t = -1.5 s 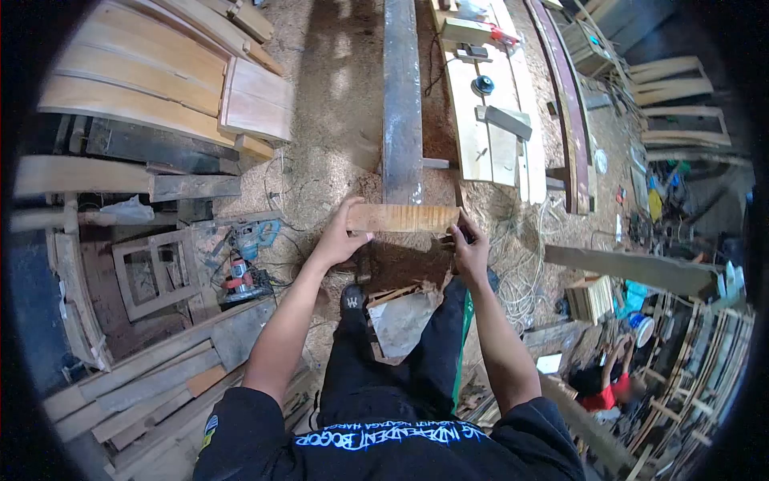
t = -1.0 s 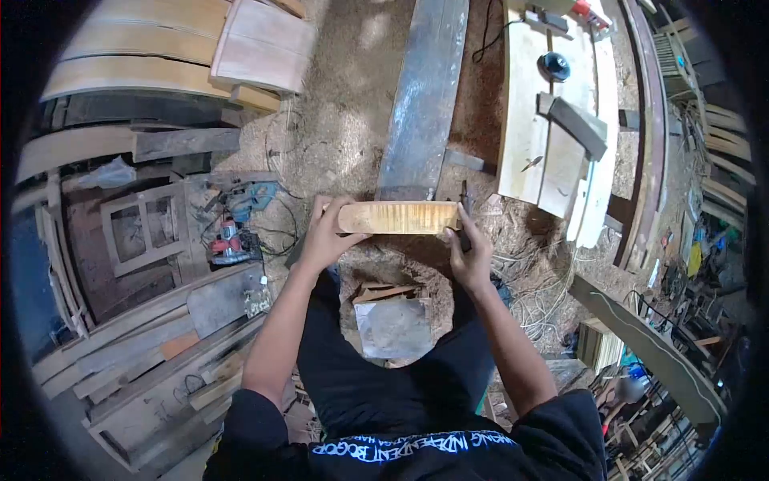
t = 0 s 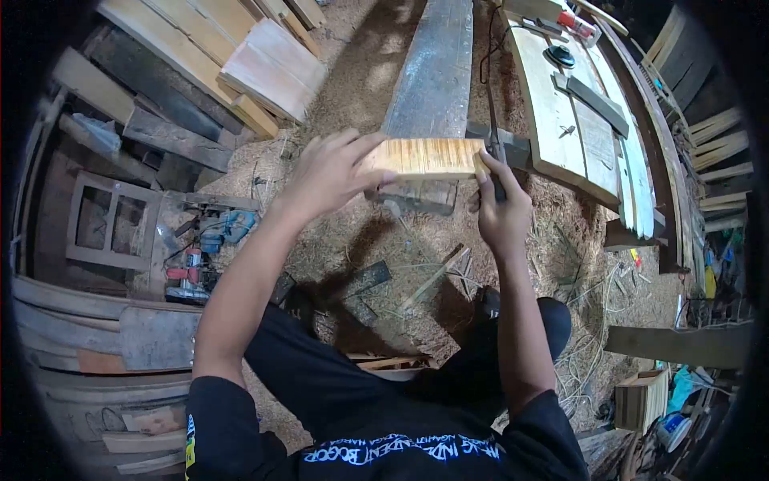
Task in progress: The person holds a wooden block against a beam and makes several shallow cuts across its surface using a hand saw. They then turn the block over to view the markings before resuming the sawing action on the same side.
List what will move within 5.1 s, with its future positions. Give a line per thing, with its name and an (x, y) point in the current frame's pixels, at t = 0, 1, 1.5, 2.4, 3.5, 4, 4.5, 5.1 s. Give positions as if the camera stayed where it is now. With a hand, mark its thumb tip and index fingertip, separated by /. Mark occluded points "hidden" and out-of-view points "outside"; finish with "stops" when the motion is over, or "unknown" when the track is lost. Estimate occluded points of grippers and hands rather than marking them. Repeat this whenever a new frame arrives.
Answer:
hand saw: (495, 147) (489, 215) (450, 231) (442, 239) (440, 242) (436, 223) (437, 241) (437, 222)
left hand: (388, 174)/(377, 133) (402, 173)/(397, 132) (404, 177)/(391, 136) (402, 177)/(388, 139) stops
right hand: (479, 173)/(480, 154) (509, 272)/(516, 228) (481, 300)/(483, 253) (457, 306)/(475, 263) (460, 318)/(476, 275) (456, 299)/(470, 262) (455, 324)/(470, 283) (454, 295)/(468, 258)

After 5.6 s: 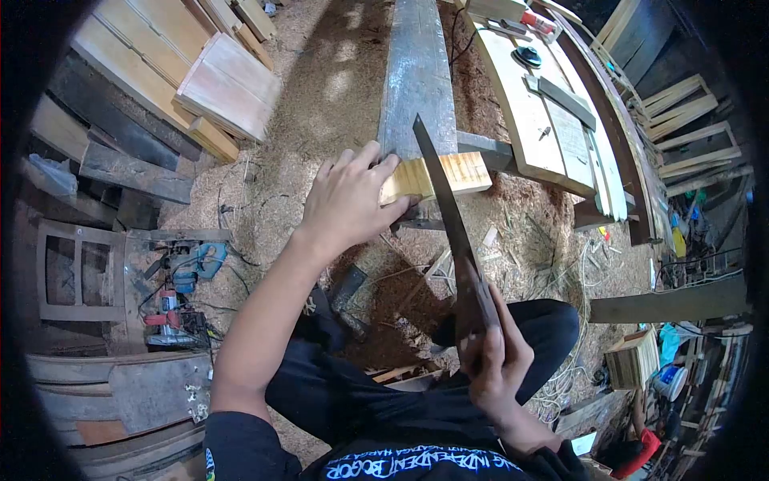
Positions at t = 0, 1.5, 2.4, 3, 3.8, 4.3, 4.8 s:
hand saw: (463, 255) (464, 251) (499, 212) (454, 219) (450, 206) (456, 234) (453, 217)
right hand: (496, 324)/(490, 285) (494, 312)/(489, 277) (504, 298)/(502, 249) (478, 270)/(481, 236) (481, 273)/(480, 238) (489, 304)/(492, 266) (487, 280)/(489, 255)

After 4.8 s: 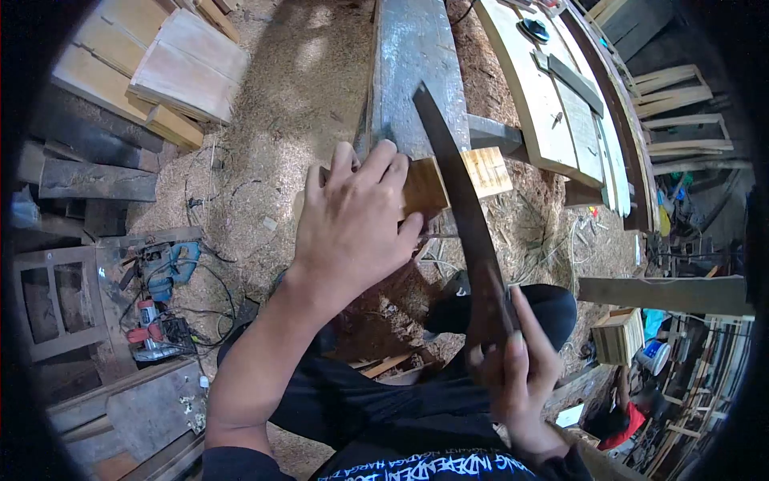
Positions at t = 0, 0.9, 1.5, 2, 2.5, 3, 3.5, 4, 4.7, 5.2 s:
hand saw: (476, 240) (472, 235) (483, 265) (475, 244) (478, 252) (484, 287) (475, 250) (475, 240) (478, 261) (472, 230)
right hand: (519, 329)/(514, 284) (514, 324)/(506, 281) (523, 353)/(518, 307) (520, 339)/(516, 296) (515, 347)/(513, 302) (521, 379)/(519, 327) (511, 343)/(510, 299) (513, 329)/(507, 285) (503, 353)/(507, 309) (496, 309)/(506, 260)

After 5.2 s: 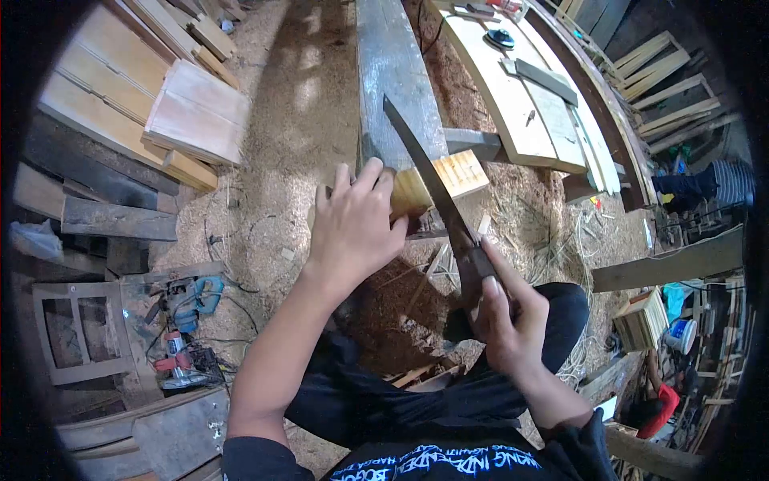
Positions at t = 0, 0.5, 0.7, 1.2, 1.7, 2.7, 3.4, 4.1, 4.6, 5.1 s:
hand saw: (452, 219) (528, 218) (505, 229) (543, 172) (538, 160) (526, 243) (469, 232) (465, 244) stops
left hand: (391, 215)/(381, 178) (418, 218)/(387, 173) (412, 213)/(380, 164) (407, 222)/(390, 172) (403, 223)/(388, 175) (417, 217)/(387, 166) (409, 218)/(383, 174) stops
right hand: (484, 283)/(487, 241) (527, 303)/(554, 277) (528, 308)/(542, 290) (566, 251)/(570, 235) (560, 242)/(562, 227) (544, 317)/(554, 291) (512, 311)/(505, 275) (502, 322)/(500, 274) stops

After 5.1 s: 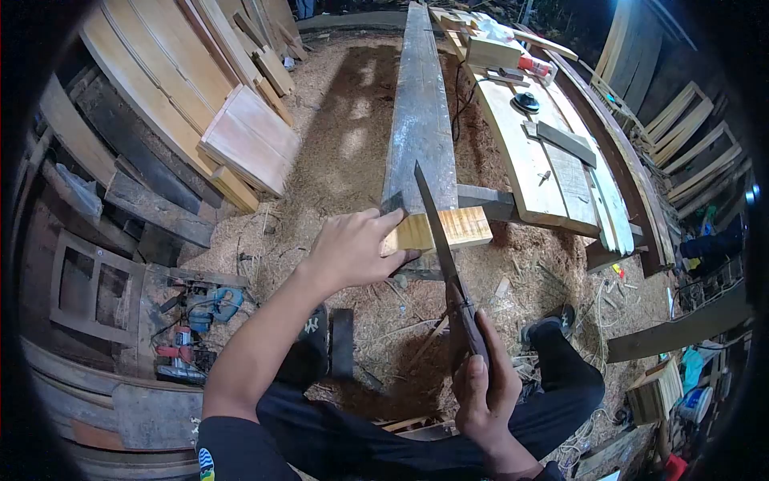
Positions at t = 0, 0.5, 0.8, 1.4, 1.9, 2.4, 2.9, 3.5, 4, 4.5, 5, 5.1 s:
hand saw: (452, 281) (445, 273) (451, 281) (452, 292) (458, 322) (457, 311) (455, 282) (455, 300) (460, 320) (458, 310) (451, 276) (447, 271)
right hand: (475, 353)/(480, 313) (465, 343)/(473, 302) (475, 350)/(485, 304) (475, 363)/(480, 320) (490, 395)/(488, 357) (491, 380)/(497, 334) (485, 341)/(486, 309) (487, 371)/(488, 334) (496, 402)/(499, 358) (500, 383)/(503, 340) (480, 339)/(487, 305) (477, 334)/(480, 304)

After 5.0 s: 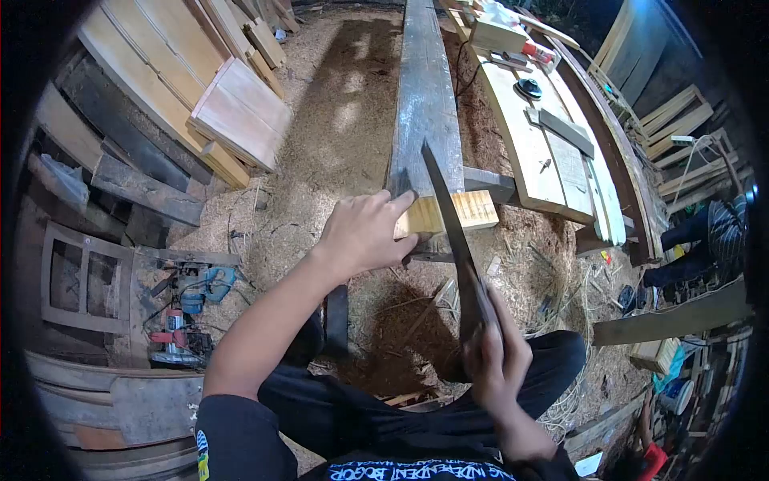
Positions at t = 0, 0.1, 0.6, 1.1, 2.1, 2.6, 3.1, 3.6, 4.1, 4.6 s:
wooden block: (442, 213) (442, 213) (442, 212) (439, 202) stops
hand saw: (464, 262) (460, 257) (471, 290) (493, 232) (476, 230) (473, 238) (469, 239) (462, 226) (468, 238) (479, 274)
left hand: (414, 233)/(407, 190) (413, 234)/(405, 190) (415, 233)/(410, 189) (412, 229)/(396, 190) (419, 222)/(391, 191) (419, 223)/(393, 197) (420, 224)/(393, 193) (418, 229)/(395, 191) stops
right hand: (493, 324)/(496, 290) (490, 319)/(489, 289) (503, 364)/(501, 326) (514, 314)/(524, 280) (520, 283)/(520, 268) (505, 295)/(499, 297) (507, 297)/(505, 327) (522, 274)/(502, 317) (519, 300)/(496, 330) (530, 333)/(507, 368)

